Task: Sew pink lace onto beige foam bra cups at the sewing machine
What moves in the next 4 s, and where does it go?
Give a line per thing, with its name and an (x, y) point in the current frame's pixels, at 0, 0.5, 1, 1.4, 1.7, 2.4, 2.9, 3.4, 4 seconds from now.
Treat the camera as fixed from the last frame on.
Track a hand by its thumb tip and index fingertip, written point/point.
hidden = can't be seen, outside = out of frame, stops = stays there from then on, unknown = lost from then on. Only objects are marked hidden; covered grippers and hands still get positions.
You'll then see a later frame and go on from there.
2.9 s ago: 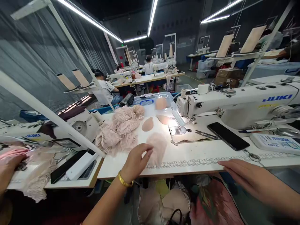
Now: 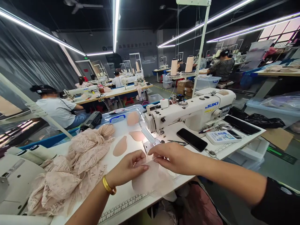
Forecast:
pink lace piece with foam cup: (151, 178) (142, 149) (143, 146) (143, 144) (143, 145) (143, 145) (142, 141) (141, 140) (149, 155)
right hand: (156, 159)/(148, 156) (155, 154)/(156, 157) unknown

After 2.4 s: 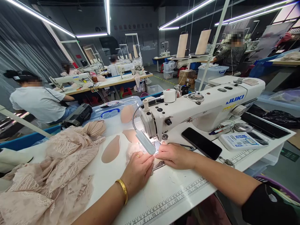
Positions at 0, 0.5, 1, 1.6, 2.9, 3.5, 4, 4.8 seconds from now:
pink lace piece with foam cup: (138, 149) (137, 144) (136, 143) (146, 167) (151, 224) (160, 220) (154, 206) (156, 198)
left hand: (152, 162)/(156, 160) (151, 154)/(152, 158) (151, 152)/(151, 157) (139, 171)/(147, 161) (135, 209)/(143, 194) (160, 213)/(156, 184) (146, 196)/(150, 180) (147, 183)/(151, 174)
right hand: (163, 157)/(159, 161) (163, 152)/(158, 155) (164, 151)/(159, 155) (151, 165)/(148, 154) (162, 216)/(159, 170) (166, 194)/(165, 168) (165, 206)/(162, 170) (164, 217)/(162, 167)

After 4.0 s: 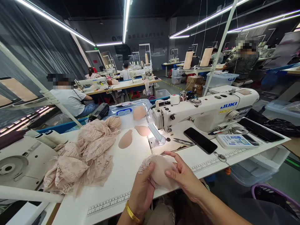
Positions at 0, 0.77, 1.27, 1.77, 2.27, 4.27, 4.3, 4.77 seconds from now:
pink lace piece with foam cup: (159, 171) (161, 167) (162, 167) (162, 161) (161, 160) (162, 149) (162, 149) (163, 143)
left hand: (155, 161)/(157, 156) (156, 155)/(158, 153) (157, 165)/(155, 169) (157, 161)/(154, 164) (154, 157)/(154, 160) (154, 145)/(157, 149) (153, 145)/(157, 149) (157, 140)/(157, 145)
right hand: (167, 170)/(166, 153) (166, 176)/(166, 151) (162, 145)/(164, 149) (169, 143)/(165, 149) (169, 141)/(163, 143) unknown

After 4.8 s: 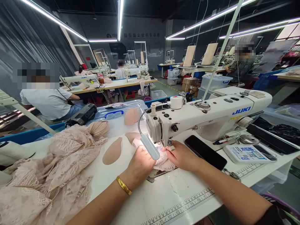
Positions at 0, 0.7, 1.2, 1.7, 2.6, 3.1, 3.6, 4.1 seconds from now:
pink lace piece with foam cup: (160, 159) (155, 167) (159, 165) (160, 162) (161, 161) (159, 158) (157, 162) (152, 164)
left hand: (152, 155)/(153, 162) (153, 175)/(162, 166) (147, 169)/(156, 168) (146, 164)/(155, 165) (148, 165)/(156, 165) (156, 170)/(163, 171) (152, 161)/(154, 167) (146, 162)/(149, 166)
right hand: (168, 150)/(163, 152) (162, 166)/(154, 162) (168, 157)/(162, 160) (169, 155)/(160, 156) (170, 150)/(166, 153) (170, 164)/(171, 170) (166, 160)/(167, 166) (166, 161)/(163, 165)

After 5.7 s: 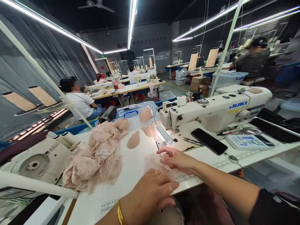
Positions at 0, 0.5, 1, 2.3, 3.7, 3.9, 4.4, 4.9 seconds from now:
pink lace piece: (158, 164) (162, 163) (161, 166) (155, 173) (171, 175) (165, 170) (148, 148) (153, 146)
left hand: (174, 198)/(176, 188) (154, 156)/(157, 148) (156, 150)/(155, 157) (148, 135)/(147, 131) (163, 161)/(161, 150) (152, 160)/(151, 158) (158, 160)/(160, 161) (163, 155)/(162, 157)
right hand: (160, 158)/(157, 155) (167, 160)/(163, 154) (164, 160)/(162, 154) (161, 149)/(166, 154) (163, 157)/(163, 153) (166, 155)/(164, 154) (165, 155)/(165, 161) (172, 149)/(167, 155)

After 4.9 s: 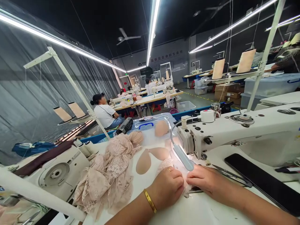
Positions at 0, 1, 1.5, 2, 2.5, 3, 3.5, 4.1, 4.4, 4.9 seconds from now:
pink lace piece: (171, 170) (174, 167) (176, 164) (175, 157) (175, 156) (173, 175) (169, 207) (182, 214) (184, 213) (183, 212)
beige foam bra cup: hidden hidden hidden hidden hidden hidden (179, 223) (190, 217) (192, 217) (194, 219)
left hand: (184, 186)/(182, 189) (186, 178)/(190, 179) (187, 174)/(190, 176) (187, 167)/(188, 171) (184, 164)/(183, 168) (183, 197)/(188, 187) (172, 216)/(173, 197) (173, 201)/(176, 191) (179, 203)/(181, 193) (182, 201)/(183, 193)
right hand: (198, 179)/(191, 187) (199, 177)/(197, 182) (200, 176)/(199, 181) (201, 173)/(198, 176) (200, 175)/(197, 178) (184, 180)/(181, 172) outside/(179, 209) outside/(195, 184) (201, 223)/(198, 185) (201, 222)/(200, 188)

